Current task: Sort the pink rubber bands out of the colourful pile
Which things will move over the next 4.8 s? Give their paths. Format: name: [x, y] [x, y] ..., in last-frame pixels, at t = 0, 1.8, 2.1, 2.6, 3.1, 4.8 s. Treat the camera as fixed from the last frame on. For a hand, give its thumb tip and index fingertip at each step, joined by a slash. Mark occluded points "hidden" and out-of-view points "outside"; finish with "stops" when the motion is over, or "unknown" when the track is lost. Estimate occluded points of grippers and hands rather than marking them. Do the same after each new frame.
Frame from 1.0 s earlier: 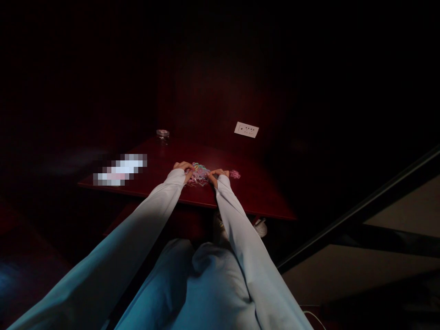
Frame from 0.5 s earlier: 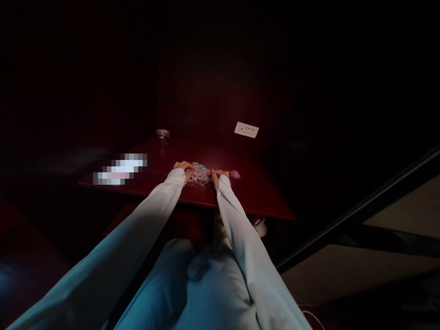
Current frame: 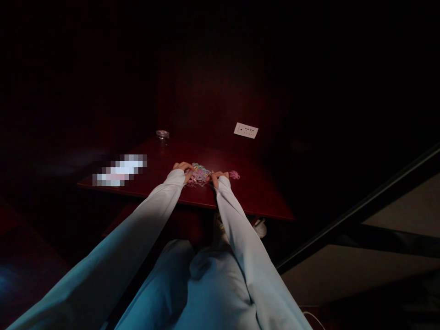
pile of colourful rubber bands: [200, 174] [193, 175] [196, 176] [200, 176] [200, 175] [188, 175]

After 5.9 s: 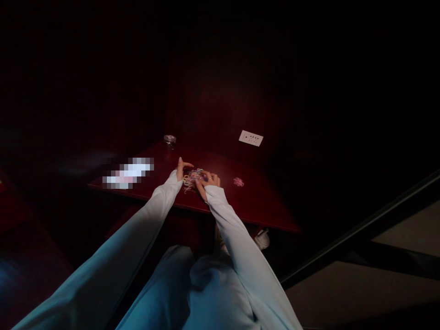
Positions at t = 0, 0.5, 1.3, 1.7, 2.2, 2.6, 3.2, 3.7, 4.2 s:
left hand: [183, 159]/[192, 167] [189, 173]/[189, 177] [195, 175]/[191, 177] [193, 167]/[189, 175] [192, 168]/[190, 174] [191, 173]/[189, 172] [185, 173]/[185, 174] [189, 180]/[189, 176] [189, 174]/[188, 173]
right hand: [195, 182]/[192, 184] [207, 175]/[201, 178] [212, 173]/[203, 177] [211, 174]/[203, 178] [195, 183]/[193, 184] [201, 179]/[198, 181] [205, 176]/[200, 179] stops

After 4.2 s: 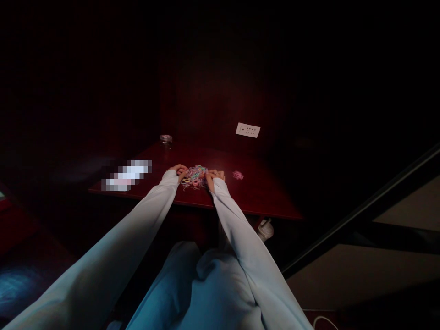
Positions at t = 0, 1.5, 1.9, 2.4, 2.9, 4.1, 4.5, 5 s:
right hand: [206, 172]/[200, 177] [201, 175]/[198, 177] [202, 175]/[198, 178] [196, 179]/[194, 180] [197, 180]/[196, 181] [195, 182]/[194, 180] stops

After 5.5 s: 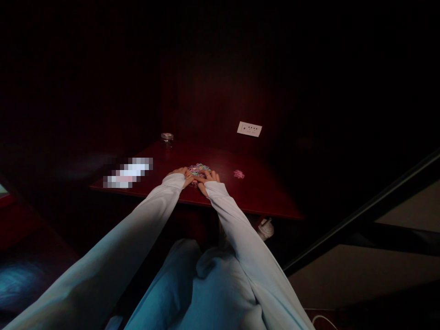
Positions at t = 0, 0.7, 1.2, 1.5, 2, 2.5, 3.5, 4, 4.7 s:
pink rubber band: hidden hidden hidden hidden hidden [201, 176] [239, 172] hidden hidden
left hand: [192, 178]/[188, 178] [193, 175]/[189, 177] [188, 170]/[188, 175] [193, 172]/[193, 176] [195, 174]/[195, 178] unknown
right hand: [198, 182]/[191, 176] [196, 181]/[193, 177] [196, 180]/[193, 176] [197, 176]/[199, 176] [196, 178]/[198, 178] [196, 178]/[198, 179] [241, 171]/[242, 176] [232, 172]/[230, 172] [201, 178]/[203, 171]

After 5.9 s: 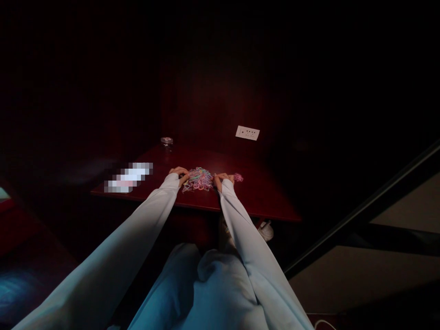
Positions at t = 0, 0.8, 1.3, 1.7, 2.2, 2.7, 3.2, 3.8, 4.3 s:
pink rubber band: hidden hidden hidden hidden [199, 178] [198, 177] [222, 166] hidden hidden
left hand: [190, 174]/[188, 176] [191, 172]/[187, 178] [192, 173]/[190, 178] [190, 172]/[187, 178] [197, 178]/[197, 173] [197, 178]/[193, 179] [196, 177]/[193, 177] [190, 176]/[191, 175] [200, 190]/[197, 170]
right hand: [215, 173]/[210, 179] [202, 179]/[201, 180] [191, 179]/[191, 178] [200, 174]/[200, 176] [198, 176]/[197, 177] [200, 175]/[199, 178] [225, 168]/[222, 169] [253, 173]/[250, 174] [251, 177]/[248, 173]

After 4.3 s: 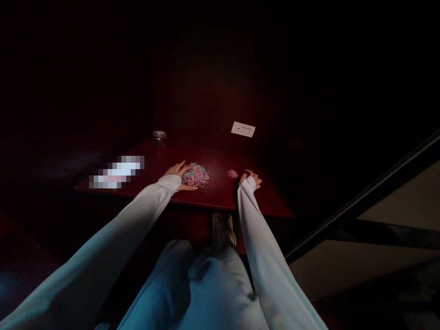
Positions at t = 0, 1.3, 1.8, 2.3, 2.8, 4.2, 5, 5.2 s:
right hand: [246, 175]/[243, 171] [212, 175]/[205, 174] [212, 176]/[204, 178] [210, 177]/[206, 181] [199, 181]/[204, 181] [205, 163]/[202, 168] [196, 178]/[198, 178] [198, 178]/[199, 179]

